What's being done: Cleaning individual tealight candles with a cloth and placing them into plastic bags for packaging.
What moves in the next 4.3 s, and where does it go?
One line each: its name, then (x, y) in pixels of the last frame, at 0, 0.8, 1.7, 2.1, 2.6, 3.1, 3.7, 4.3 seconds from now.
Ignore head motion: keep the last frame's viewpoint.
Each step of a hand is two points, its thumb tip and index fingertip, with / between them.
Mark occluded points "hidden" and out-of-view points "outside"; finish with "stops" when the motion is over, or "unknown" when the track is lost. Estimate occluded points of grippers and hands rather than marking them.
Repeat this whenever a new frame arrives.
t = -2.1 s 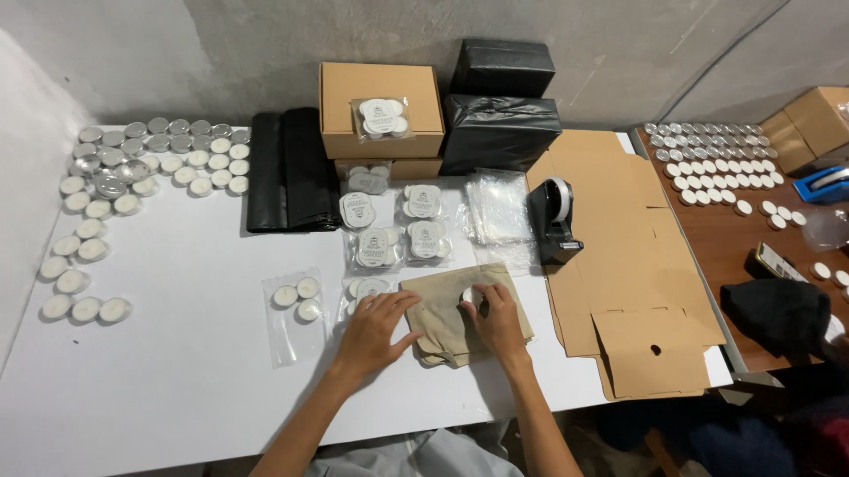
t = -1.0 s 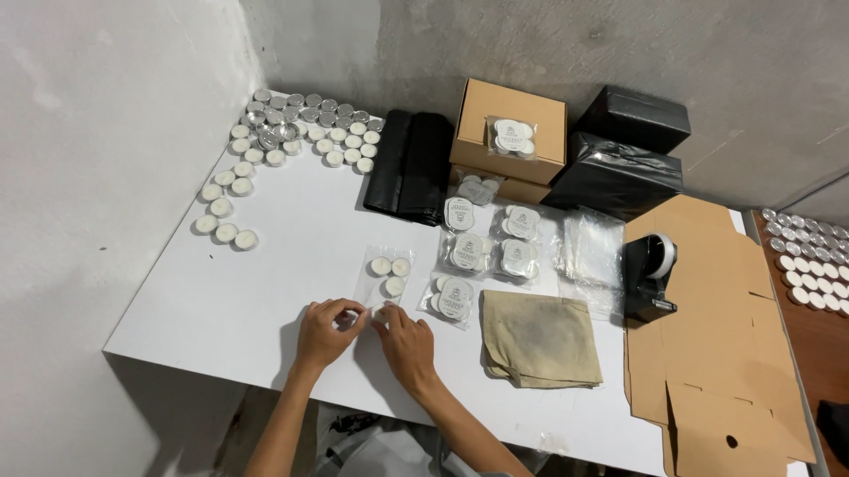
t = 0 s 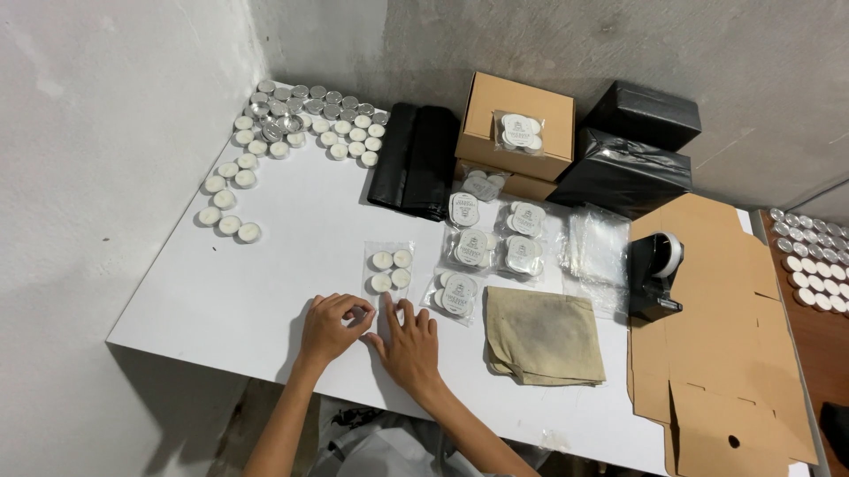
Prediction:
white paper label: hidden hidden hidden (468, 204) (464, 217) (417, 280) (403, 334) (393, 288)
left hand: (372, 314)/(369, 316) (369, 314)/(372, 301) (368, 311)/(365, 310) (367, 312)/(365, 311) (359, 290)/(363, 282) (407, 293)/(405, 300) (377, 312)/(376, 305) (383, 305)/(381, 303)
right hand: (368, 333)/(388, 293) (420, 319)/(409, 302) (466, 219)/(480, 215) (476, 211)/(483, 207) (466, 228)/(460, 210) (430, 299)/(424, 276) (417, 339)/(420, 344) (399, 309)/(405, 317)

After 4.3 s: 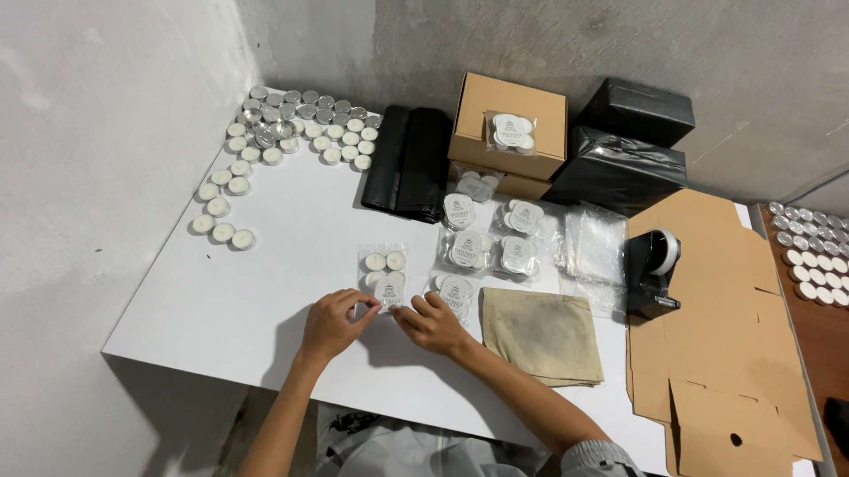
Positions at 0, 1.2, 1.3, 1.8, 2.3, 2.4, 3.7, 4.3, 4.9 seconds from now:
clear plastic bag of tealights: (383, 277) (383, 266) (383, 266) (384, 267) (384, 266) (383, 265) (383, 275) (385, 276) (394, 290)
white paper label: (389, 290) (391, 259) (390, 258) (392, 259) (389, 258) (389, 259) (389, 269) (391, 271) hidden
left hand: (378, 307)/(376, 305) (382, 311)/(381, 308) (382, 311)/(381, 309) (382, 310)/(382, 308) (383, 312)/(382, 308) (383, 315)/(382, 306) (376, 292)/(374, 295) (374, 291)/(372, 294) (370, 278)/(368, 280)
right hand: (394, 311)/(401, 319) (403, 290)/(405, 284) (403, 288)/(404, 279) (392, 302)/(396, 275) (390, 307)/(396, 277) (394, 311)/(395, 282) (410, 307)/(407, 300) (402, 310)/(401, 308) (415, 286)/(418, 279)

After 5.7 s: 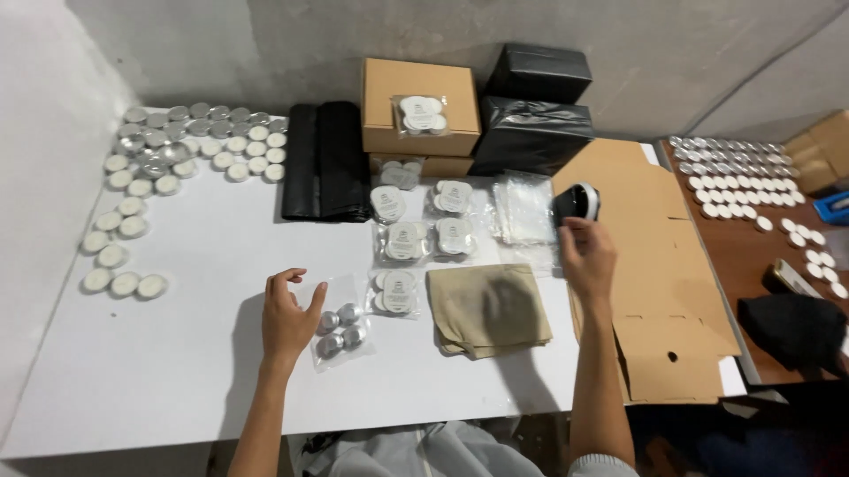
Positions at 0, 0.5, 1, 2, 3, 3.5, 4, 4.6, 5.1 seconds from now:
left hand: (320, 287)/(301, 277) (486, 344)/(486, 318) (490, 336)/(487, 318) (589, 258)/(593, 251) (312, 305)/(281, 296) (306, 301)/(305, 301) (321, 299)/(320, 290) (326, 315)/(327, 309) (341, 342)/(331, 326)
right hand: (563, 229)/(567, 220) (600, 236)/(602, 246) (605, 234)/(604, 244) (587, 261)/(590, 272) (374, 309)/(364, 266) (360, 287)/(368, 238) (359, 287)/(375, 231) (372, 299)/(364, 256) (370, 329)/(363, 280)

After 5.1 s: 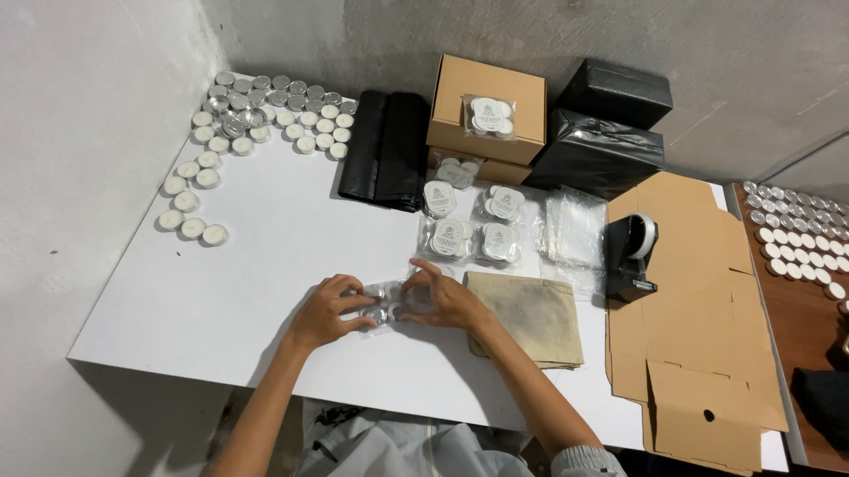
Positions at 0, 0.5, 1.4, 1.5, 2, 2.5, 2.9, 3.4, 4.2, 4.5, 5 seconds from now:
clear plastic bag of tealights: (382, 303) (381, 297) (382, 296) (382, 297) (383, 296) (385, 295) (383, 296) (384, 296) (376, 313) (386, 310) (437, 291)
left hand: (377, 323)/(369, 306) (372, 319)/(364, 307) (371, 317)/(374, 302) (372, 317)/(374, 301) (372, 317)/(375, 296) (368, 313)/(384, 294) (369, 310)/(384, 294) (369, 310)/(384, 300) (371, 318)/(364, 299) (373, 324)/(376, 304) (425, 323)/(425, 286)
right hand: (406, 316)/(409, 268) (402, 316)/(403, 274) (395, 298)/(403, 268) (392, 296)/(406, 270) (396, 291)/(406, 276) (405, 294)/(409, 284) (429, 299)/(428, 278) (441, 285)/(440, 264) (389, 310)/(392, 285) (400, 324)/(401, 307) (452, 326)/(460, 303)

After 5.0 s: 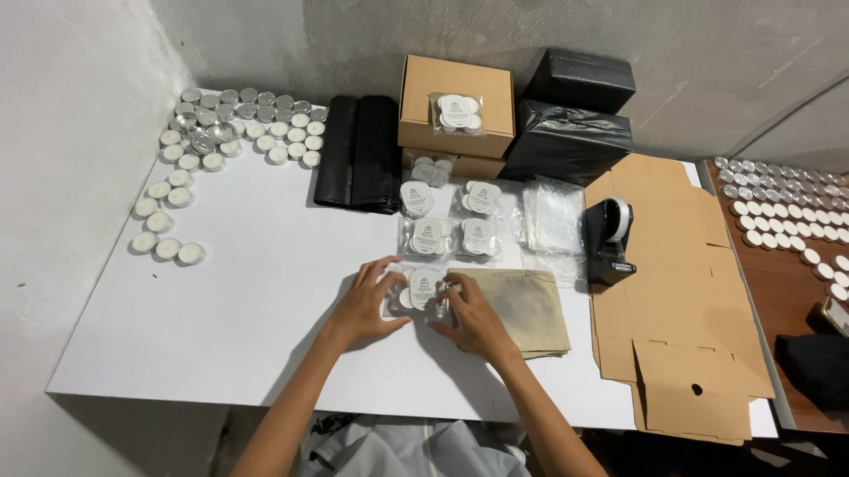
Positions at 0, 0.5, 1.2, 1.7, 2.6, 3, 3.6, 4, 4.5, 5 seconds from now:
clear plastic bag of tealights: (418, 290) (425, 282) (425, 282) (455, 298) (437, 232) (428, 234) (423, 243) (432, 253) (440, 281) (489, 236)
white paper label: (423, 288) (427, 281) (429, 281) (460, 298) (443, 232) (433, 233) (430, 242) (439, 253) (448, 281) (497, 237)
beige cloth: (512, 310) (512, 310) (508, 314) (541, 315) stops
left hand: (407, 324)/(405, 286) (418, 310)/(410, 261) (417, 304)/(408, 259) (440, 318)/(439, 276) (424, 264)/(429, 215) (420, 266)/(426, 216) (418, 289)/(421, 216) (400, 218)/(412, 198) (435, 226)/(438, 203) (427, 193)/(415, 176)
right hand: (434, 324)/(441, 300) (434, 313)/(443, 267) (521, 311)/(568, 300) (566, 316)/(600, 305) (444, 265)/(446, 209) (436, 265)/(435, 215) (434, 271)/(429, 222) (445, 286)/(440, 234) (455, 310)/(447, 257) (498, 268)/(495, 214)

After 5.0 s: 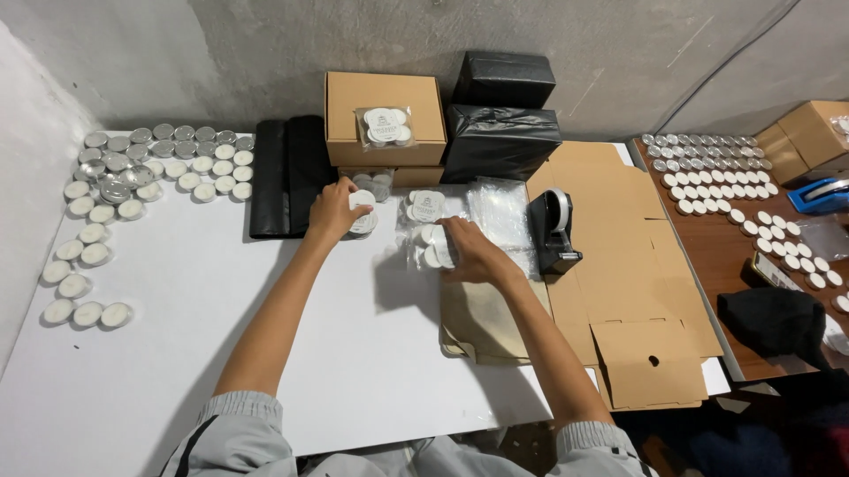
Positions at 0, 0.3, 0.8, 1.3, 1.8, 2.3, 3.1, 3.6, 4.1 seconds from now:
clear plastic bag of tealights: (434, 246) (435, 240) (431, 243) (355, 285) (355, 281) (343, 285) hidden hidden hidden
white paper label: (442, 246) (443, 240) (436, 239) (360, 285) (361, 280) hidden hidden hidden hidden
labeled pack of tealights: (426, 205) (426, 205) (426, 205) (426, 205) (408, 246) (374, 261) (354, 269) (321, 259) (324, 256)
left hand: (369, 210)/(353, 194) (368, 209)/(354, 193) (431, 251)/(397, 238) (350, 280)/(328, 261) (347, 276)/(322, 254) (367, 315)/(318, 253) (355, 320)/(326, 246) (335, 299)/(292, 240) (338, 307)/(292, 242)
right hand: (447, 278)/(437, 224) (445, 269)/(431, 211) (425, 239)/(443, 221) (410, 232)/(434, 206) (395, 254)/(418, 230) (361, 264)/(364, 241) (351, 272)/(376, 240) (342, 270)/(364, 231) (459, 289)/(465, 266)

